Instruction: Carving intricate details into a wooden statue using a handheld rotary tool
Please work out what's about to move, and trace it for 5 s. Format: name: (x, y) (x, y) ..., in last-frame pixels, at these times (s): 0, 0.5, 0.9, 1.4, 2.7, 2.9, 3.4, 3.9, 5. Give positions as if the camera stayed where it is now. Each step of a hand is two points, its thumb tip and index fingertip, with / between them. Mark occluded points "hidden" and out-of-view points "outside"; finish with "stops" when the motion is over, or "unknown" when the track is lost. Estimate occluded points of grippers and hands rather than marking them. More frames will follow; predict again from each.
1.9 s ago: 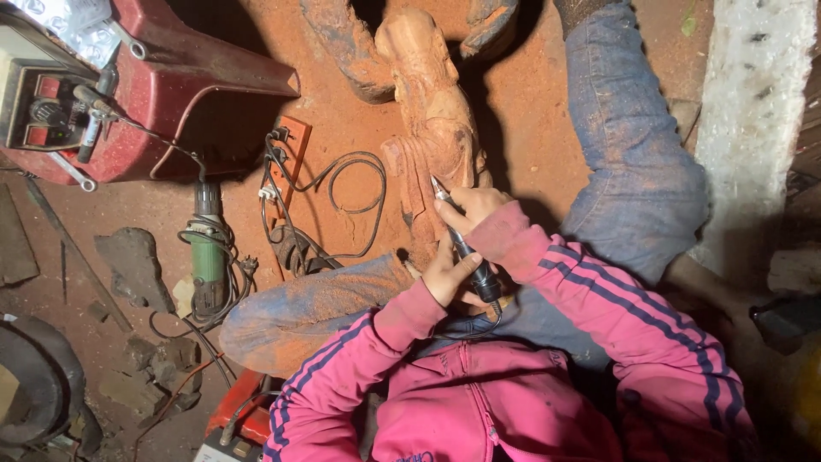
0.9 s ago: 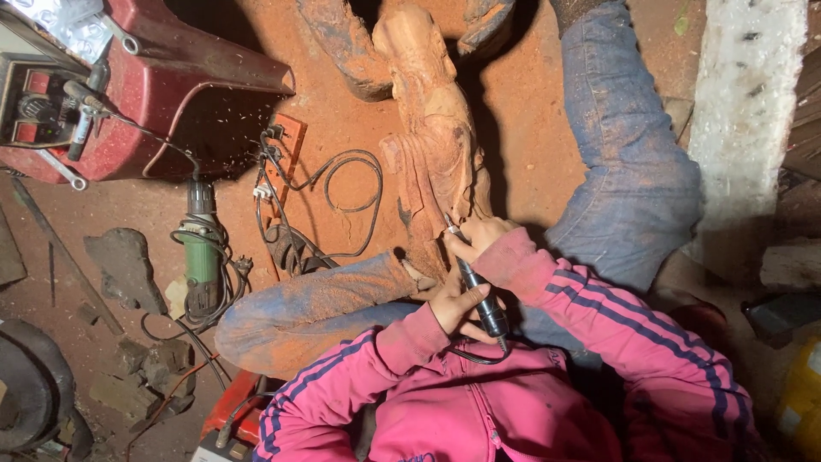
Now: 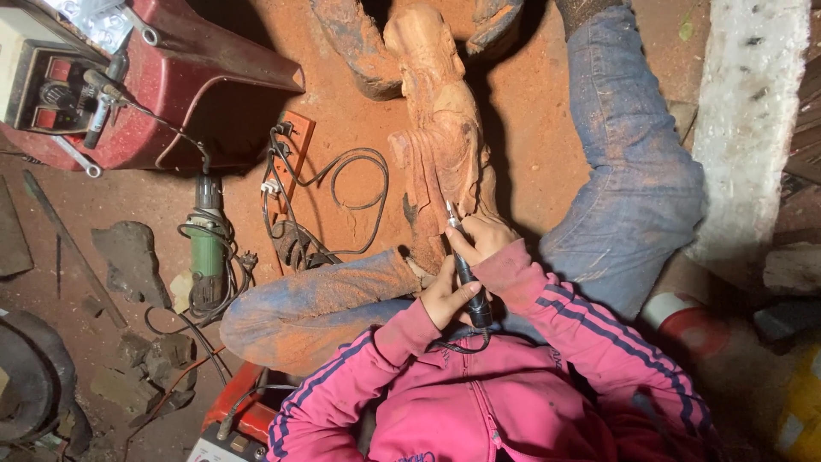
black handheld rotary carving tool: (468, 273) (484, 273) (481, 273) (478, 272) (474, 260) (445, 243) (405, 240) (404, 240) (440, 248)
left hand: (477, 278)/(471, 264) (492, 283)/(480, 252) (490, 278)/(483, 254) (500, 283)/(489, 255) (483, 267)/(474, 239) (446, 264)/(447, 243) (406, 260)/(403, 215) (405, 264)/(403, 219) (448, 273)/(428, 223)
right hand: (444, 226)/(469, 246) (450, 244)/(475, 246) (445, 241)/(473, 249) (448, 237)/(475, 247) (442, 223)/(473, 234) (448, 217)/(455, 233) (411, 217)/(412, 236) (413, 220)/(414, 240) (437, 214)/(439, 237)

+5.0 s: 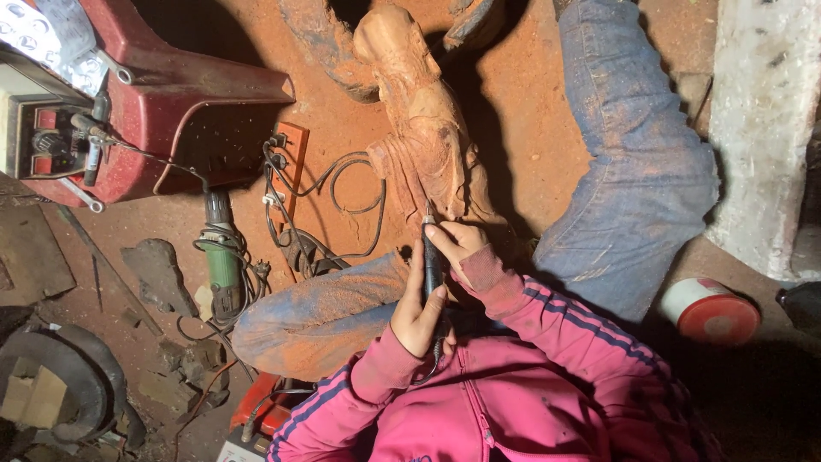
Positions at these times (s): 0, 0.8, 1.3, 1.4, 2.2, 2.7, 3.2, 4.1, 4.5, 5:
black handheld rotary carving tool: (432, 266) (431, 262) (429, 260) (430, 263) (477, 247) (457, 251) (439, 257) (384, 230) (391, 232) (404, 237)
left hand: (440, 292)/(417, 242) (438, 287)/(414, 239) (434, 283)/(409, 237) (438, 289)/(413, 241) (496, 253)/(476, 234) (472, 262)/(464, 240) (446, 263)/(445, 242) (383, 252)/(383, 205) (386, 259)/(388, 210) (403, 266)/(402, 218)
right hand: (428, 230)/(434, 251) (424, 225)/(432, 247) (422, 223)/(431, 246) (427, 226)/(435, 249) (437, 225)/(462, 223) (428, 215)/(458, 222) (416, 217)/(444, 233) (387, 199)/(394, 227) (397, 205)/(401, 231) (410, 212)/(410, 234)

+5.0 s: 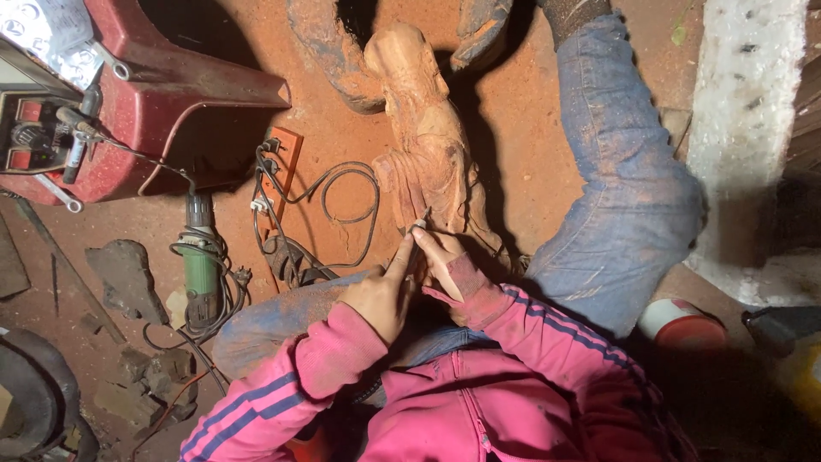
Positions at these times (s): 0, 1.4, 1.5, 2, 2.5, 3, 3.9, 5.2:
black handheld rotary carving tool: (412, 254) (404, 266) (406, 269) (429, 305) (464, 300) (490, 298) (432, 306) (426, 298)
left hand: (412, 284)/(413, 236) (395, 294)/(400, 250) (396, 297)/(402, 254) (435, 332)/(419, 281) (478, 315)/(452, 270) (501, 303)/(478, 270) (432, 324)/(425, 288) (430, 320)/(417, 279)
right hand: (419, 228)/(416, 250) (404, 240)/(411, 267) (410, 245)/(414, 271) (426, 282)/(426, 289) (444, 277)/(464, 288) (451, 279)/(481, 284) (439, 276)/(442, 281) (429, 274)/(432, 281)

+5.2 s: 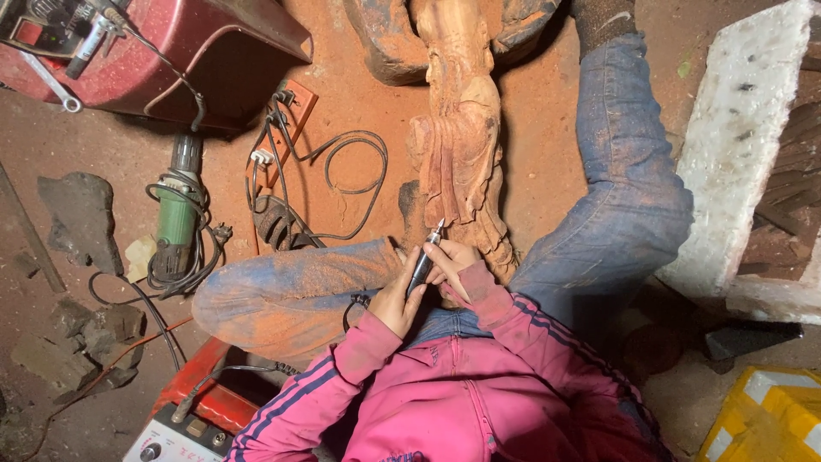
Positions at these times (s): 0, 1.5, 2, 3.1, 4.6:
black handheld rotary carving tool: (421, 269) (467, 279) (468, 278) (478, 279) (480, 274)
left hand: (425, 288)/(418, 246) (479, 296)/(471, 265) (476, 296)/(472, 271) (485, 287)/(477, 259) (495, 287)/(489, 259)
right hand: (426, 247)/(424, 258) (461, 241)/(475, 252) (448, 244)/(470, 252) (458, 239)/(478, 249) (466, 233)/(472, 239)

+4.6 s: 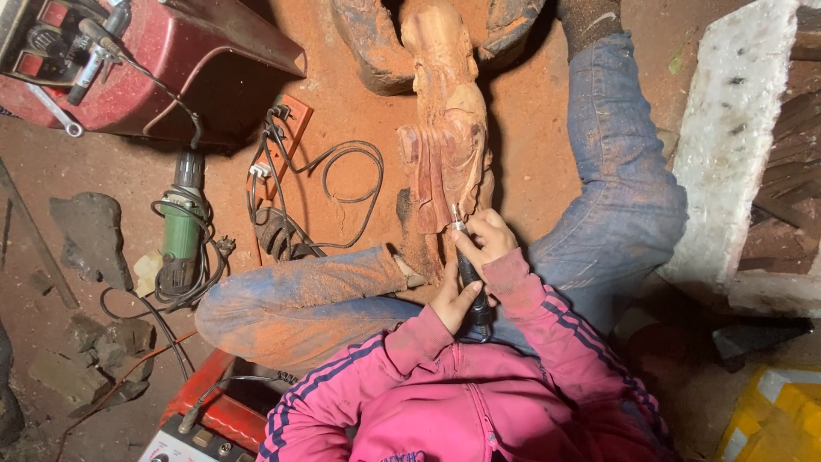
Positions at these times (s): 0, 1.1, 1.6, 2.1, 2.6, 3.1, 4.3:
black handheld rotary carving tool: (470, 273) (426, 251) (395, 225) (391, 216) (386, 231) stops
left hand: (485, 286)/(478, 259) (425, 266)/(412, 231) (395, 242)/(394, 202) (391, 232)/(394, 193) (386, 248)/(392, 211) stops
right hand: (454, 234)/(460, 240) (418, 229)/(445, 247) (405, 203)/(398, 209) (401, 198)/(396, 208) (397, 214)/(392, 225) (393, 215)/(389, 217) (396, 210)/(387, 216)

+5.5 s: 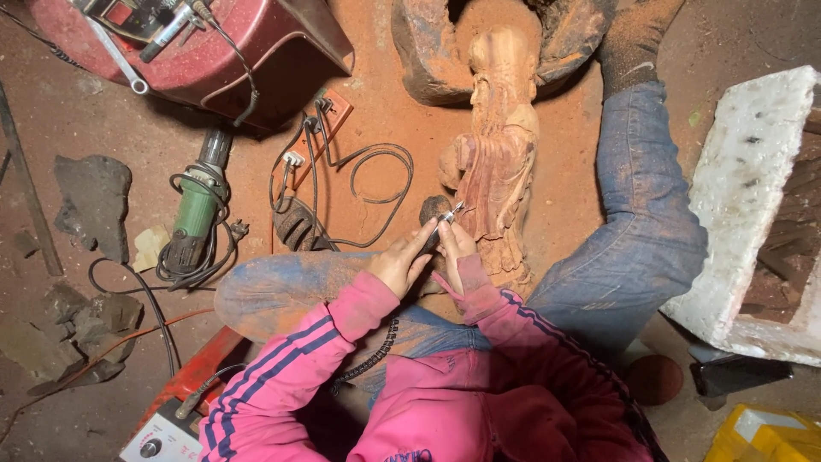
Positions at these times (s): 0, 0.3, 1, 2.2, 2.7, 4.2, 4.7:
black handheld rotary carving tool: (425, 241) (426, 241) (426, 239) (419, 236) (418, 236) (402, 310) (427, 333)
left hand: (431, 253)/(439, 220) (431, 254)/(440, 219) (425, 253)/(437, 220) (415, 249)/(432, 217) (416, 248)/(433, 216) (406, 323)/(397, 283) (430, 348)/(425, 310)
right hand: (447, 223)/(433, 227) (445, 220)/(432, 226) (444, 223)/(435, 222) (438, 218)/(428, 222) (439, 221)/(432, 212) (507, 264)/(518, 239) (486, 270)/(509, 226)

